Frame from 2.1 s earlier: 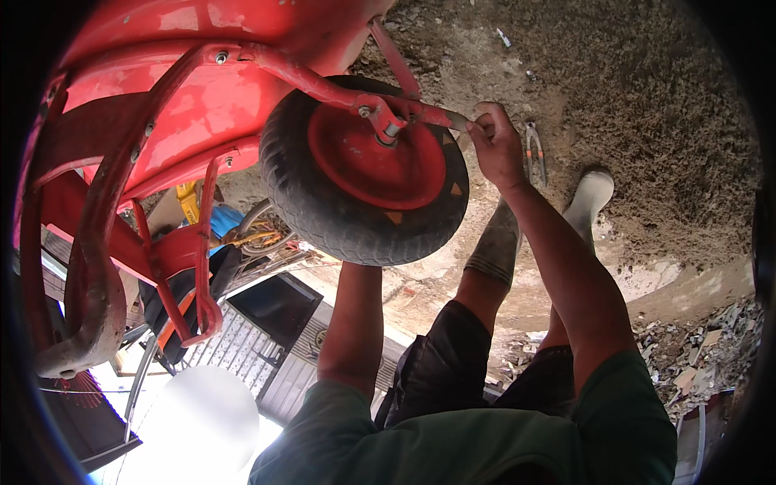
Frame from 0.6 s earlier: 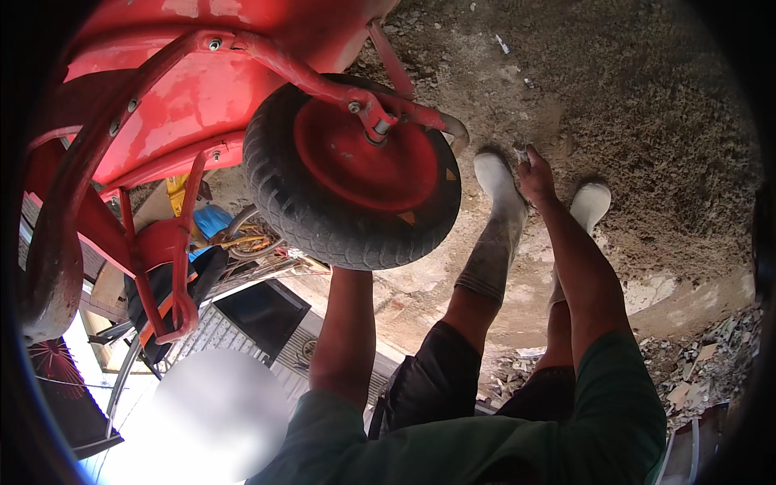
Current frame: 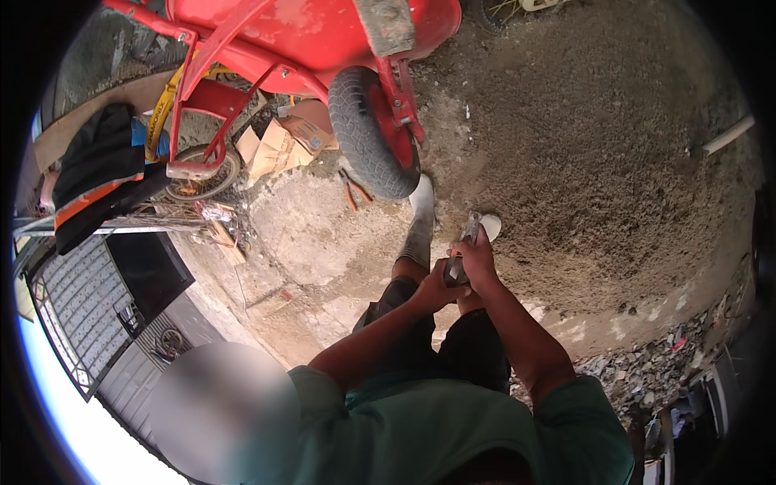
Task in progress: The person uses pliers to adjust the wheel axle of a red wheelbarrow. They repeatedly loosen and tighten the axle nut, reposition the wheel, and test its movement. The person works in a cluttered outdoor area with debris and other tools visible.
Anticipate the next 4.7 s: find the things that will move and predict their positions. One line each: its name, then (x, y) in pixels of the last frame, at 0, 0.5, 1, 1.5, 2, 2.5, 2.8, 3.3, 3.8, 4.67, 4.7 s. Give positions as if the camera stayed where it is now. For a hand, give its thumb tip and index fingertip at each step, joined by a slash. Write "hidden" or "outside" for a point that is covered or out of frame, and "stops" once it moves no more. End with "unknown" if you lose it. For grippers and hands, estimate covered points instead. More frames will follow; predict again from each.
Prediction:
locking pliers with gray and orange handles: (464, 249) (427, 262) (348, 279) (301, 219) (296, 155) (310, 150) (318, 155) (318, 157) (299, 163) (314, 162) (318, 160)
left hand: (468, 290)/(453, 266) (428, 315)/(432, 291) (340, 304)/(352, 296) (330, 289)/(349, 279) (398, 282)/(396, 281) (399, 217)/(376, 204) (423, 179)/(384, 160) (426, 179)/(389, 160) (422, 176)/(385, 160) stops
right hand: (456, 243)/(461, 230) (415, 284)/(412, 272) (326, 285)/(310, 266) (301, 240)/(299, 228) (293, 160)/(294, 152) (304, 154)/(304, 147) (312, 160)/(315, 152) (312, 163)/(313, 157) (298, 170)/(299, 162) (309, 170)/(310, 163) (315, 169)/(316, 161)

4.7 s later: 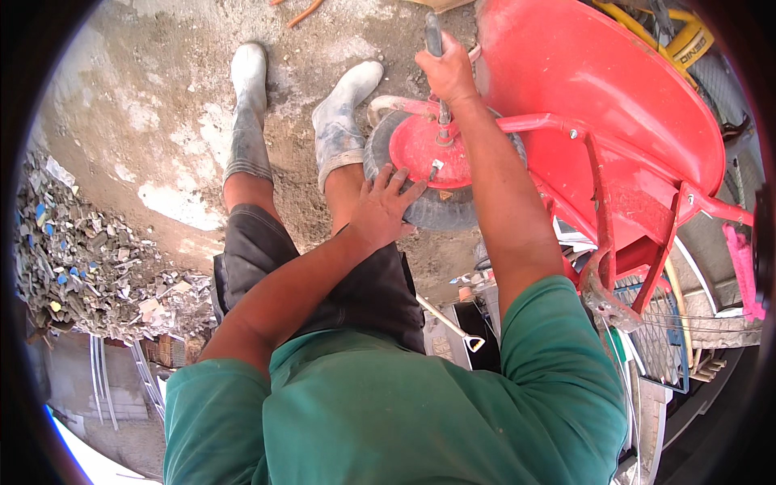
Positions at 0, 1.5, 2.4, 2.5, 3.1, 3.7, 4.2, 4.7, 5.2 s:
locking pliers with gray and orange handles: (439, 70) (447, 57) (402, 191) (386, 234) (394, 386) (472, 375) (465, 430) (385, 269) (345, 273)
left hand: (411, 229)/(426, 179) (413, 231)/(427, 185) (263, 249)/(241, 167) (274, 275)/(254, 182) (265, 316)/(259, 271) unknown
right hand: (421, 50)/(429, 45) (428, 30)/(436, 31) (359, 213)/(379, 190) (335, 258)/(360, 228) (472, 437)/(575, 433) (419, 394)/(412, 365) (406, 414)/(389, 400) (366, 289)/(371, 261) (341, 279)/(338, 266)

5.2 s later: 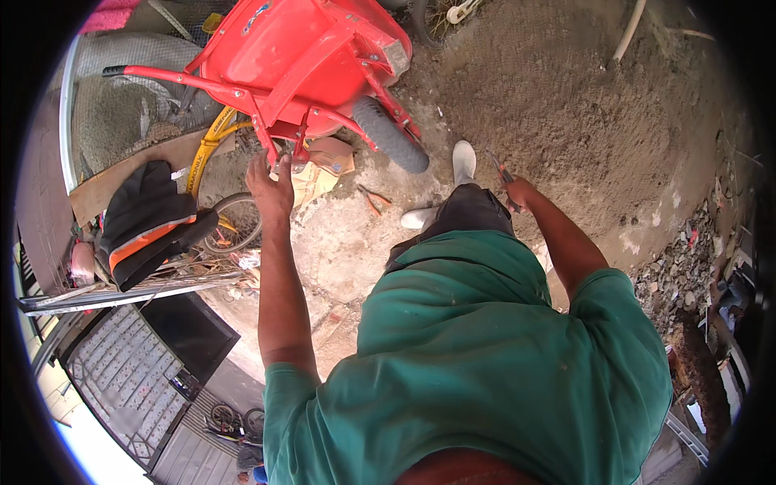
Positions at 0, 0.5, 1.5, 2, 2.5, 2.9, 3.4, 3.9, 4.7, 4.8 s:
locking pliers with gray and orange handles: (506, 178) (516, 177) (462, 153) (451, 139) (441, 138) (440, 135) (441, 141) (456, 133) (463, 116) (463, 120)
left hand: (288, 159)/(267, 149) (293, 131)/(262, 118) (299, 101)/(283, 75) (295, 103)/(281, 76) (291, 104)/(279, 78) (291, 102)/(278, 80) (290, 108)/(269, 84) (288, 105)/(263, 89) (286, 102)/(274, 80) (289, 101)/(274, 80)
right hand: (502, 185)/(502, 182) (513, 183)/(514, 183) (458, 158)/(459, 161) (450, 137)/(448, 139) (442, 133)/(439, 139) (442, 129)/(437, 135) (446, 138)/(441, 146) (453, 148)/(447, 143) (447, 132)/(446, 121) (447, 125)/(451, 118)

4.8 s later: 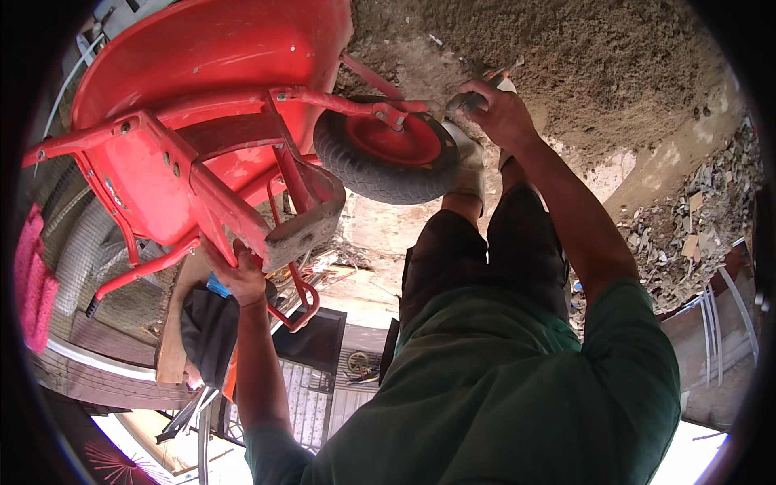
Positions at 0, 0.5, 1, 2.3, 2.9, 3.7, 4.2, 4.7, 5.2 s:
red wheelbarrow: (212, 136) (222, 144) (212, 157) (226, 153) (227, 145) (229, 145) (229, 146) (218, 150) (214, 161)
locking pliers with gray and orange handles: (483, 91) (478, 135) (468, 132) (424, 65) (415, 69) (413, 75) (420, 68) (482, 103) (451, 150)
left hand: (239, 242)/(203, 231) (238, 264)/(200, 258) (235, 281)/(198, 277) (239, 274)/(210, 270) (236, 269)/(211, 264) (233, 267)/(210, 260) (232, 265)/(212, 259) (237, 255)/(209, 247) (233, 229)/(203, 225)
right hand: (460, 112)/(461, 93) (470, 138)/(475, 128) (465, 124)/(464, 124) (430, 36)/(427, 37) (421, 48)/(420, 45) (428, 43)/(418, 49) (436, 44)/(429, 51) (479, 82)/(478, 80) (439, 156)/(455, 146)

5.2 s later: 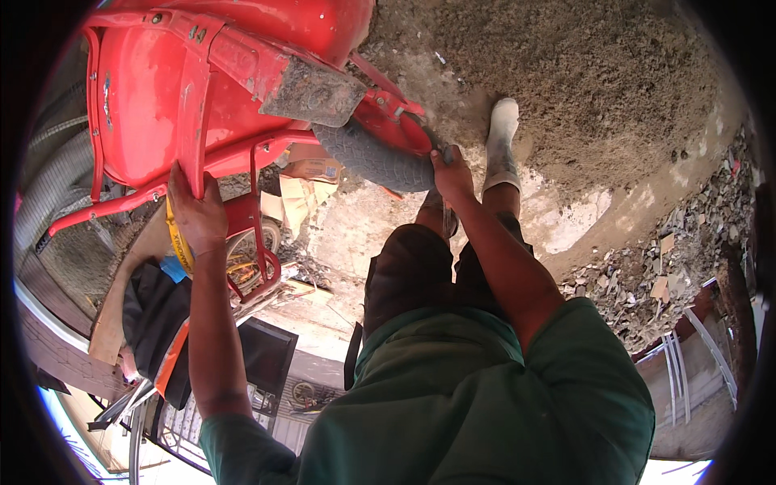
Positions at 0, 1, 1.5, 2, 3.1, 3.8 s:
red wheelbarrow: (212, 97) (211, 129) (246, 161) (199, 192) (218, 185) hidden
locking pliers with gray and orange handles: (441, 152) (447, 209) (471, 227) (462, 294) (401, 355) (375, 195)
left hand: (206, 175)/(176, 162) (204, 154)/(175, 149) (214, 149)/(185, 143) (218, 153)/(186, 140) (203, 160)/(157, 132) unknown
right hand: (430, 154)/(445, 150) (437, 215)/(445, 197) (459, 234)/(464, 221) (457, 301)/(458, 292) (396, 359)/(396, 353) (364, 176)/(382, 170)

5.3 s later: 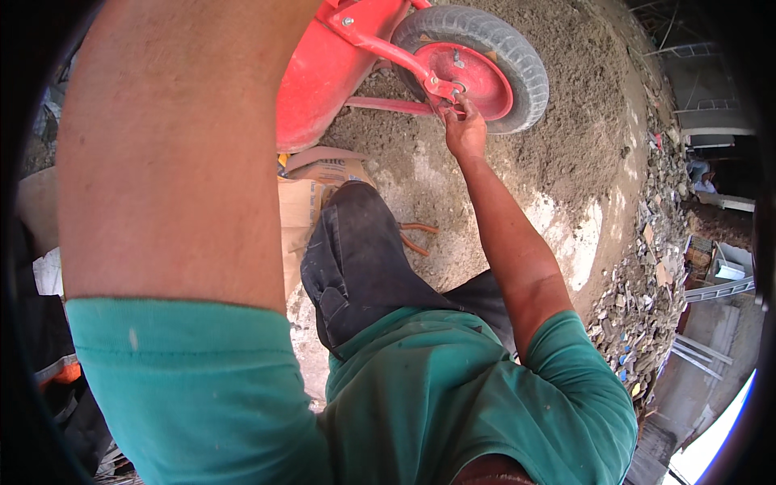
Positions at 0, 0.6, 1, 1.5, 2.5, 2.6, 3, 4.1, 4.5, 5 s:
right hand: (448, 110)/(457, 95) (446, 114)/(456, 97) (445, 107)/(457, 103) (446, 102)/(456, 103) (443, 102)/(453, 106) (443, 102)/(454, 105) (444, 102)/(454, 104) (395, 254)/(396, 243) (389, 250)/(381, 241) (375, 260)/(367, 250)

